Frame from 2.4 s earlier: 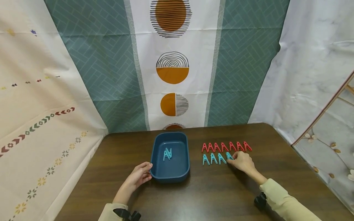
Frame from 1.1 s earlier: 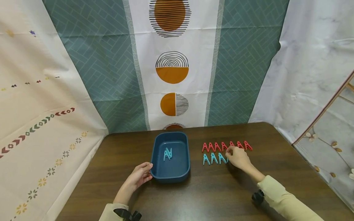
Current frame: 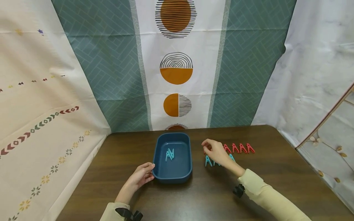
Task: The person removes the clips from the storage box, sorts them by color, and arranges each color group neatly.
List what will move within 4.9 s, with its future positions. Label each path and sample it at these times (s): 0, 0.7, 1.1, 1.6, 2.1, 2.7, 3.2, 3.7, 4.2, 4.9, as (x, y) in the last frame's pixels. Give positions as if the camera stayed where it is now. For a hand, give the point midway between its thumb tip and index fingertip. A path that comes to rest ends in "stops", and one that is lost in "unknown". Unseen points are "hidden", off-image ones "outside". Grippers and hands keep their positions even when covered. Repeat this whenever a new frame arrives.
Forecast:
turquoise plastic clip: (172, 153) (172, 153) (172, 153) (172, 153) (172, 153) (172, 154) (175, 154) (175, 149) (180, 147) (185, 148)
right hand: (202, 147) (189, 145) (183, 146) (178, 149) (174, 151) (171, 153) (174, 154) (175, 150) (179, 149) (186, 150)

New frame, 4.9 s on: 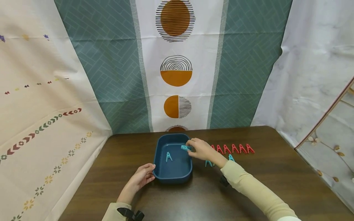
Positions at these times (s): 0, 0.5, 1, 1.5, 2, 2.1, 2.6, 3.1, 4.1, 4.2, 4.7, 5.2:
turquoise plastic clip: (185, 148) (194, 149) (200, 150) (203, 152) (208, 153) (209, 153) (218, 151) (226, 149) (237, 154) (237, 154) (237, 156) (238, 158)
right hand: (186, 151) (194, 151) (199, 152) (203, 154) (208, 155) (209, 155) (218, 152) (226, 151) (238, 157) stops

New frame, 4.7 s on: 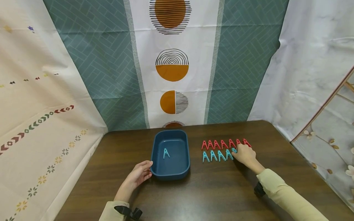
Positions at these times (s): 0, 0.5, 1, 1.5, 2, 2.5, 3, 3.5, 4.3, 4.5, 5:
right hand: (235, 154) (236, 153) (236, 149) (229, 144) (223, 143) (213, 140) (202, 137) (190, 139) (174, 148) (171, 150) (167, 154)

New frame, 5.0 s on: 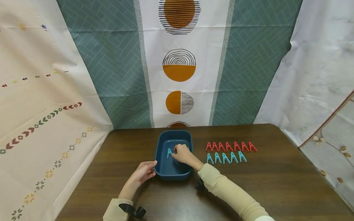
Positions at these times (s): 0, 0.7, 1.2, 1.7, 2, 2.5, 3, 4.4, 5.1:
turquoise plastic clip: (170, 153) (169, 153) (171, 152) (171, 146) (172, 145) (177, 145) (181, 144) (202, 144) (212, 144)
right hand: (171, 154) (166, 154) (170, 155) (170, 150) (171, 148) (177, 148) (181, 147) (202, 147) (212, 148)

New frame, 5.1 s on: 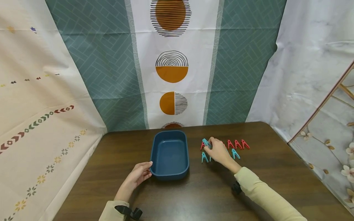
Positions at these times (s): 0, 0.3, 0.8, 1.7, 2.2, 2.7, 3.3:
turquoise plastic clip: (206, 143) (211, 144) (219, 144) (232, 145) (240, 147) (242, 150) hidden
right hand: (206, 147) (210, 147) (219, 148) (232, 149) (240, 151) (242, 154) unknown

